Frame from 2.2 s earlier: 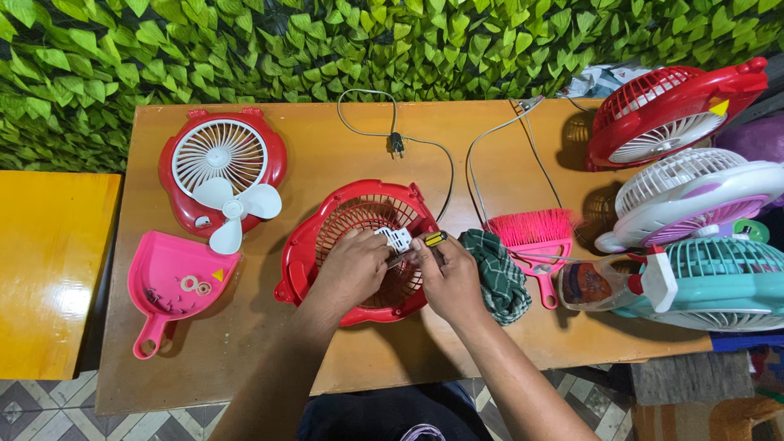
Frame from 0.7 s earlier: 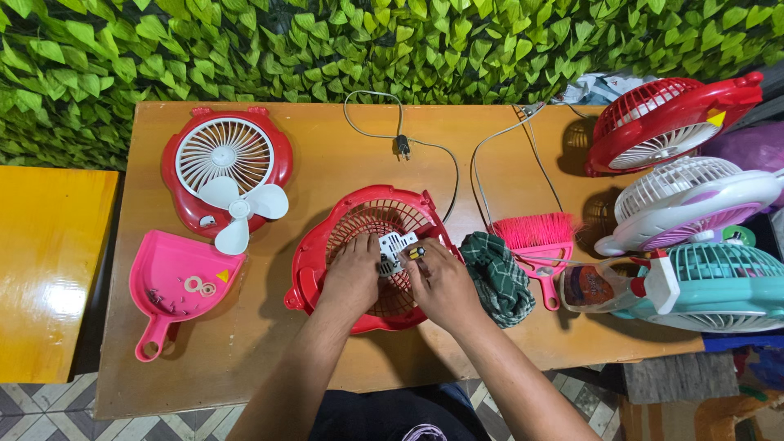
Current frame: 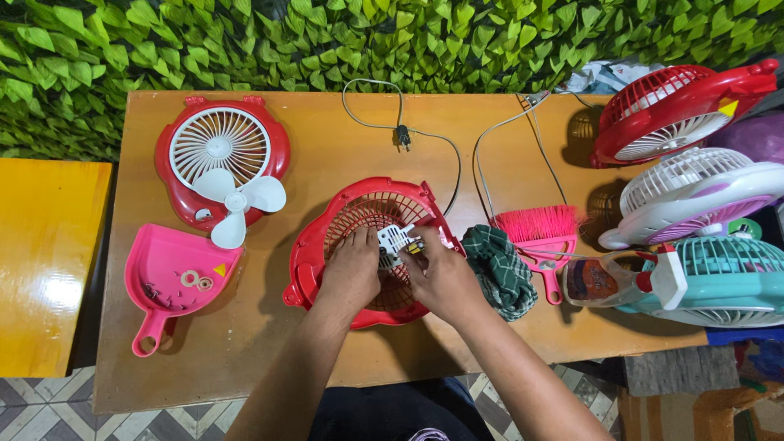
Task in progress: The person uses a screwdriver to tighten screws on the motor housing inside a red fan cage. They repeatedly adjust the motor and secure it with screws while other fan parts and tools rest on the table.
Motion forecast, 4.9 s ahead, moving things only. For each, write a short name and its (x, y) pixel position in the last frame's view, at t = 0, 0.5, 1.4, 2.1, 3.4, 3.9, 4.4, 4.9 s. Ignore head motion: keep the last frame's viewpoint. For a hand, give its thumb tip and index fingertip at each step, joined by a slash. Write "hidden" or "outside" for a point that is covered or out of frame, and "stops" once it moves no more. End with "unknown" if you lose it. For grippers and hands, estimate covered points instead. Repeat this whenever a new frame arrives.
left hand: (365, 268)/(369, 231) (382, 269)/(372, 232) (378, 271)/(371, 232) (377, 273)/(373, 236) (384, 267)/(372, 241) (378, 263)/(368, 241) (383, 273)/(369, 242) (383, 261)/(370, 239)
right hand: (402, 257)/(411, 242) (396, 257)/(416, 254) (395, 280)/(386, 232) (405, 268)/(393, 230) (412, 271)/(406, 245) (405, 280)/(397, 250) (407, 279)/(395, 254) (405, 269)/(410, 255)

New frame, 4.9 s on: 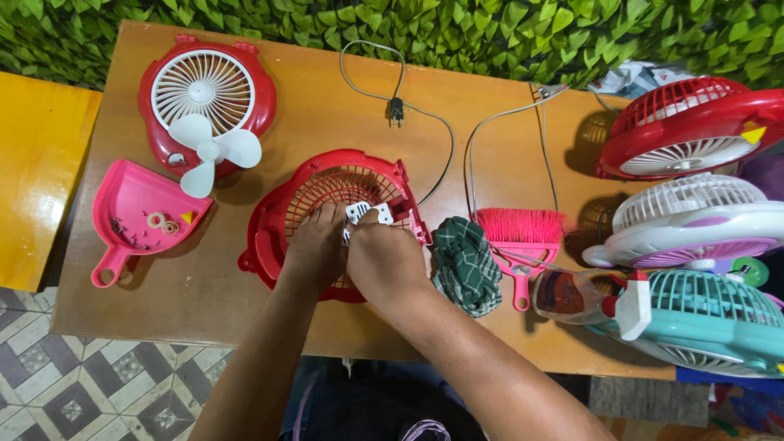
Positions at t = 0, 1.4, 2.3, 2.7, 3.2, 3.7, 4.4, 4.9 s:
yellow and black screwdriver: hidden (463, 269) (419, 293) (417, 294) (417, 295) (416, 299) (427, 298) (428, 295)
left hand: (351, 234)/(342, 209) (345, 248)/(332, 201) (72, 228)/(73, 230) (101, 226)/(96, 217) (108, 229)/(95, 226) (115, 225)/(92, 225) (201, 233)/(204, 219) (322, 202)/(327, 194)
right hand: (365, 245)/(374, 232) (458, 276)/(468, 248) (414, 297)/(421, 289) (412, 298)/(419, 290) (413, 297)/(421, 287) (411, 298)/(419, 288) (421, 300)/(426, 288) (423, 300)/(426, 288)

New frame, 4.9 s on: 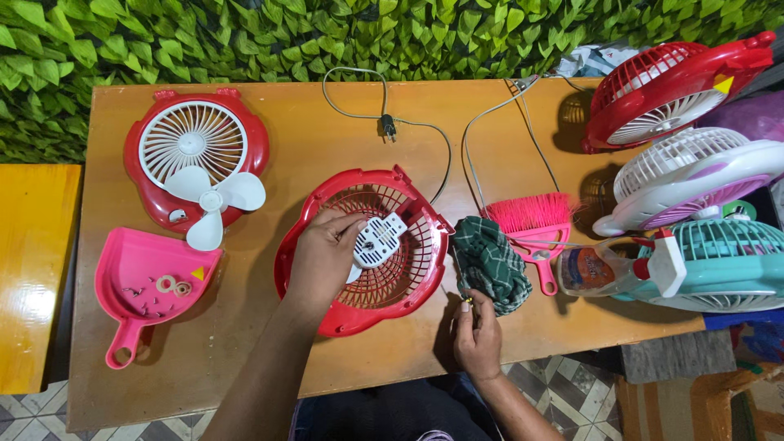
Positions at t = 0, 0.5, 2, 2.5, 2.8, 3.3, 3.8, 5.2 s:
yellow and black screwdriver: (468, 299) (467, 300) (396, 217) (389, 222) hidden hidden hidden hidden
left hand: (360, 227)/(361, 219) (371, 225)/(372, 220) (356, 280)/(352, 253) (357, 281)/(351, 256) (371, 276)/(352, 243) (372, 274)/(354, 242) (366, 273)/(351, 244) (372, 264)/(348, 239)
right hand: (465, 305)/(464, 292) (464, 305)/(463, 292) (379, 218)/(388, 213) (374, 227)/(382, 221) (381, 238)/(382, 231) (367, 238)/(369, 215) (367, 240)/(374, 223) (363, 239)/(364, 219)

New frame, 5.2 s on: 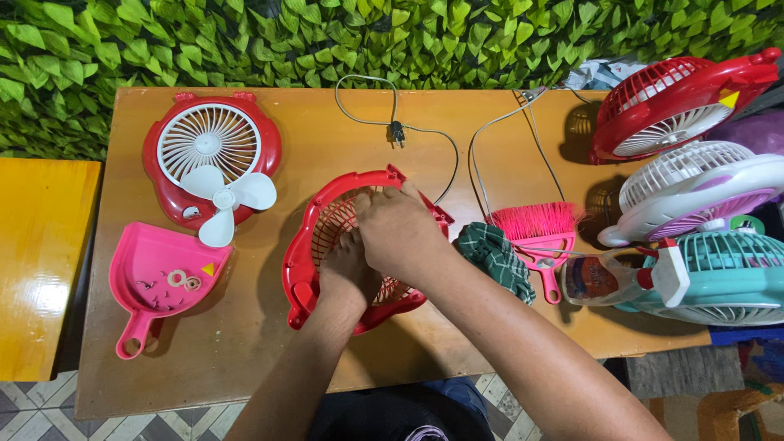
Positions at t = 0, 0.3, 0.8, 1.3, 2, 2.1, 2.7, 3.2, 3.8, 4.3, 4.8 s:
yellow and black screwdriver: hidden hidden hidden hidden hidden hidden hidden hidden hidden (370, 214) (407, 190)
left hand: (377, 260)/(354, 235) (374, 266)/(354, 233) (377, 259)/(365, 232) (376, 260)/(365, 233) (377, 262)/(361, 231) (376, 262)/(364, 229) (373, 264)/(358, 228) (375, 263)/(358, 233) (376, 260)/(357, 223) (382, 270)/(356, 222) (354, 270)/(343, 227)
right hand: (370, 233)/(371, 214) (370, 237)/(374, 230) (354, 232)/(367, 211) (349, 233)/(365, 216) (347, 234)/(359, 216) (351, 234)/(364, 223) (350, 236)/(371, 214) (350, 237)/(362, 209) (364, 229)/(375, 223) (362, 215)/(373, 209) (389, 193)/(409, 208)

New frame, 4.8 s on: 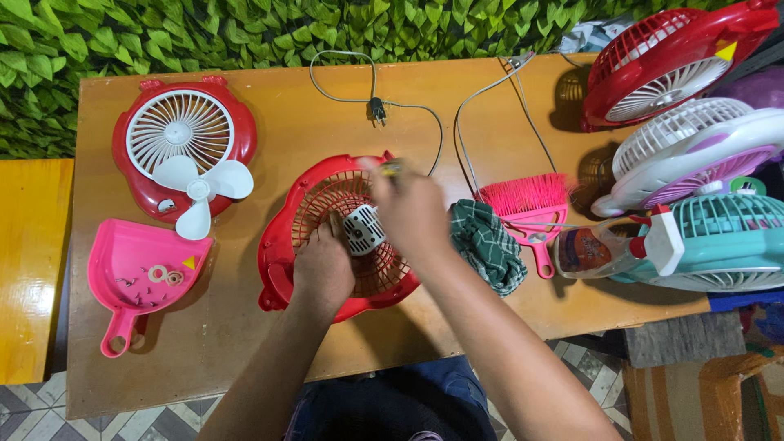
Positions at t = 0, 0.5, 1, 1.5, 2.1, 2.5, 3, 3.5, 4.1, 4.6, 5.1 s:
yellow and black screwdriver: (390, 169) (465, 281) (444, 284) (440, 285) (457, 284) (473, 285) (383, 283) hidden hidden hidden hidden
small dark screw: hidden hidden hidden hidden hidden hidden (349, 285) (336, 256) hidden hidden hidden
left hand: (343, 256)/(329, 212) (293, 278)/(274, 255) (104, 304)/(98, 304) (112, 285)/(112, 290) (206, 282)/(201, 277) (338, 288)/(337, 292) (344, 285)/(346, 286) (242, 281)/(253, 282) (287, 292)/(303, 298) stops
right hand: (371, 173)/(393, 188) (459, 274)/(460, 257) (435, 286)/(441, 265) (432, 285)/(439, 266) (455, 285)/(462, 264) (454, 282)/(457, 276) (362, 288)/(354, 275) (341, 260)/(346, 258) (332, 260)/(330, 254) stops

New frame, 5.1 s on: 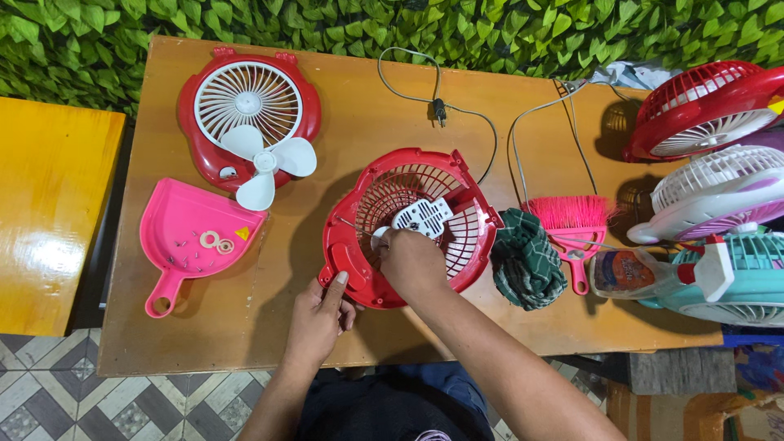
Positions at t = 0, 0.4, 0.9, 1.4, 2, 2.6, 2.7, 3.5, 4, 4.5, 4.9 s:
yellow and black screwdriver: hidden hidden (453, 237) (446, 242) (431, 248) (416, 244) (411, 243) hidden hidden hidden hidden
right hand: (385, 250)/(386, 247) (394, 242)/(410, 242) (441, 242)/(443, 235) (434, 246)/(437, 240) (421, 253)/(426, 244) (411, 254)/(416, 242) (405, 248)/(415, 240) (390, 251)/(389, 234) (382, 242)/(406, 244) (399, 251)/(396, 230) (393, 245)/(386, 222)

